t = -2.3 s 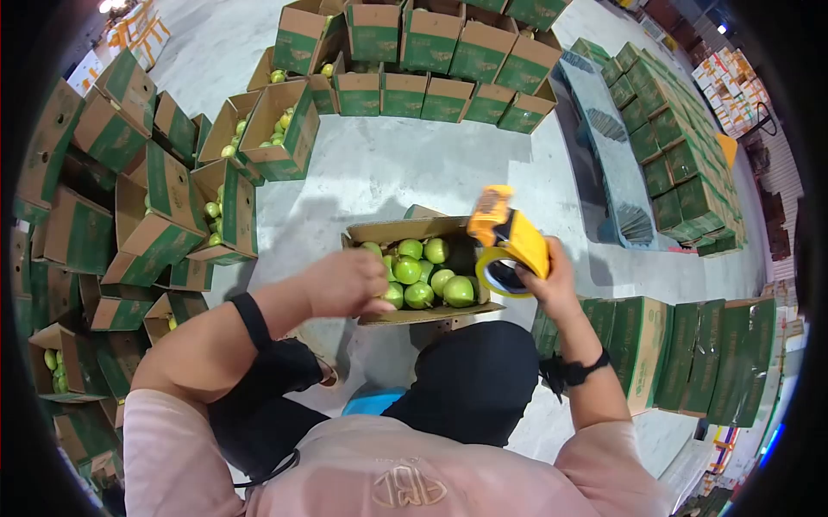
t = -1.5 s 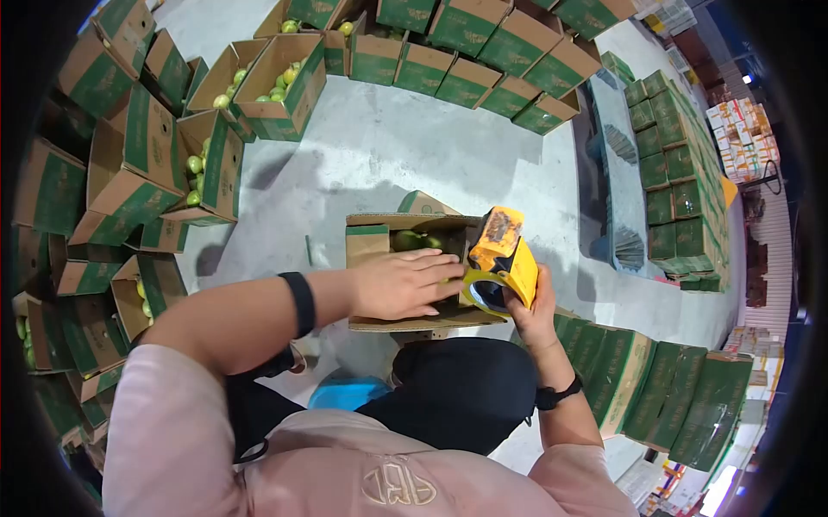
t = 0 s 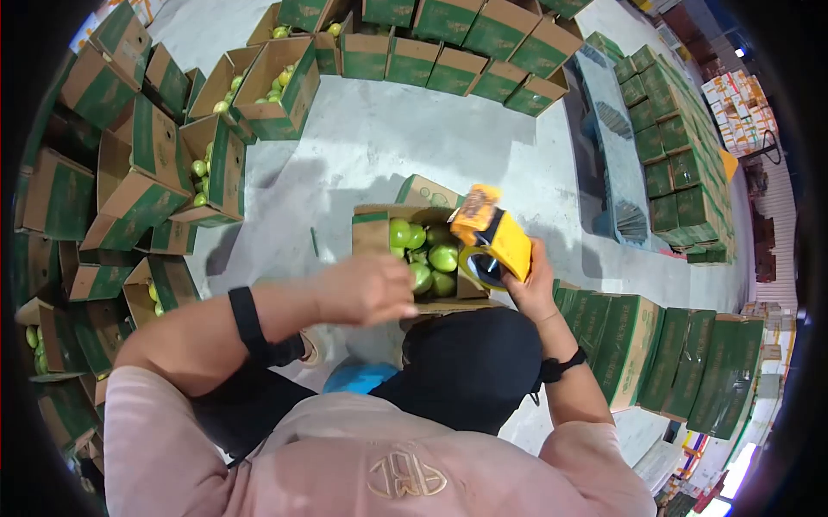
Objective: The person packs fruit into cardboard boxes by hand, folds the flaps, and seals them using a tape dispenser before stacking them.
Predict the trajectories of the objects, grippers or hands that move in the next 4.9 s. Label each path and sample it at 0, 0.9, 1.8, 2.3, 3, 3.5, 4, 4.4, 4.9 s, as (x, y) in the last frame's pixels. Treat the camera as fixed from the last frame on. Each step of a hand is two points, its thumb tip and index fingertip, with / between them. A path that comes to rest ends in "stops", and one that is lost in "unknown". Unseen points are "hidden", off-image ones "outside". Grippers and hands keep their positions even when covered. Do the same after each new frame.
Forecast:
yellow tape dispenser: (492, 239) (522, 188) (450, 139) (355, 162) (482, 290) (468, 137) (513, 267) (507, 287) (519, 215)
green cardboard fruit box: (420, 258) (418, 253) (407, 228) (407, 229) (424, 228) (436, 240) (433, 242) (446, 243) (457, 247)
left hand: (407, 309)/(406, 294) (400, 260)/(403, 220) (412, 256)/(428, 230) (410, 252)/(423, 229) (399, 253)/(406, 218) (415, 320)/(436, 270) (407, 307)/(432, 266) (421, 288)/(423, 237) (414, 253)/(398, 233)
right hand: (504, 270)/(517, 244) (522, 233)/(533, 203) (464, 127)/(479, 105) (323, 155)/(343, 139) (484, 305)/(488, 279) (442, 113)/(465, 112) (502, 261)/(513, 237) (518, 294)/(532, 276) (521, 241)/(517, 220)

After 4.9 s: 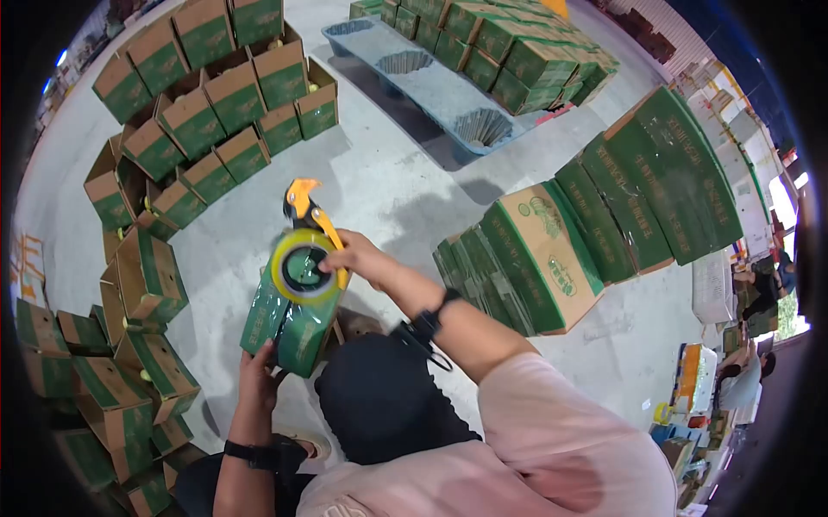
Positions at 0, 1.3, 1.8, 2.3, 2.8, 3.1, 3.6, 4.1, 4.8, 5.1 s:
yellow tape dispenser: (308, 248) (326, 243) (337, 264) (338, 264) (313, 278) (290, 288) (245, 290) (265, 291) (267, 253) (173, 273)
green cardboard fruit box: (292, 310) hidden hidden hidden (578, 221) stops
green cardboard fruit box: (149, 274) (149, 274) (142, 273) (184, 308) (279, 329) (279, 320) (278, 330) (283, 326) (281, 300) (275, 303)
left hand: (266, 341)/(258, 330) (86, 371)/(81, 374) (152, 278)/(146, 283) (187, 310)/(182, 315) (293, 372)/(284, 369) (269, 352)/(263, 321) (294, 388)/(279, 346) (240, 340)/(211, 332) (279, 332)/(269, 300) (274, 328)/(269, 301)
right hand: (322, 268)/(316, 250) (334, 248)/(332, 250) (336, 263)/(343, 266) (344, 262)/(347, 262) (332, 288)/(326, 260) (318, 293)/(306, 265) (272, 288)/(258, 263) (293, 295)/(278, 273) (267, 247)/(272, 214) (151, 284)/(159, 263)

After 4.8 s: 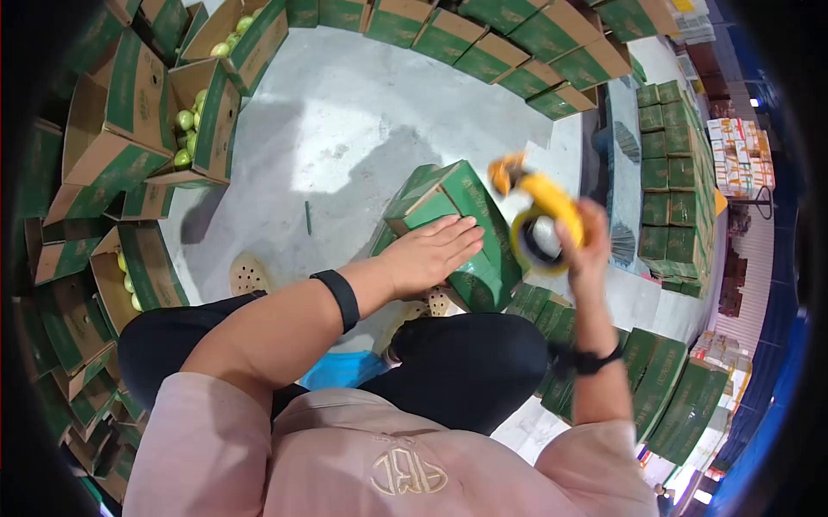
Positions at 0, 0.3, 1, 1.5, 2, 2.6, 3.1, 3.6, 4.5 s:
yellow tape dispenser: (537, 217) (402, 92) (527, 296) (542, 274) (466, 182) (499, 300) (554, 239) (633, 500) hidden
green cardboard fruit box: (459, 233) (456, 232) (456, 237) (479, 244) (469, 250) (484, 247) (496, 253) (701, 410) (682, 409)
left hand: (446, 266)/(481, 240) (451, 260)/(477, 238) (426, 273)/(454, 258) (417, 285)/(440, 238) (447, 302)/(478, 286) (439, 302)/(474, 283) (440, 279)/(429, 236) (727, 406)/(756, 372) unknown
right hand: (556, 224)/(573, 202) (361, 68)/(389, 61) (543, 325)/(553, 286) (528, 265)/(537, 250) (445, 153)/(465, 146) (504, 314)/(521, 289) (552, 262)/(551, 246) (646, 493)/(659, 477) unknown

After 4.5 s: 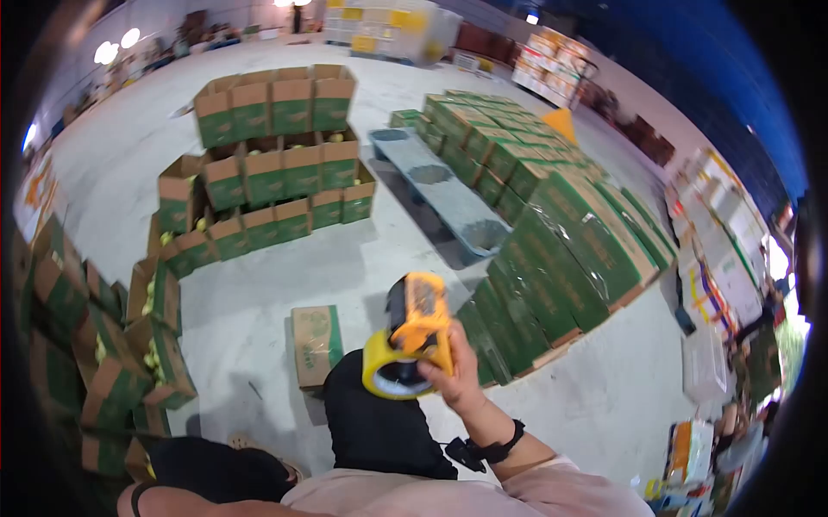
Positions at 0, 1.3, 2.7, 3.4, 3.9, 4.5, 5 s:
yellow tape dispenser: hidden (353, 328) (311, 258) (305, 260) (304, 258) (305, 258) (310, 264)
blue plastic stool: (339, 473) (339, 473) outside (357, 461) (372, 470) (351, 453) (311, 435)

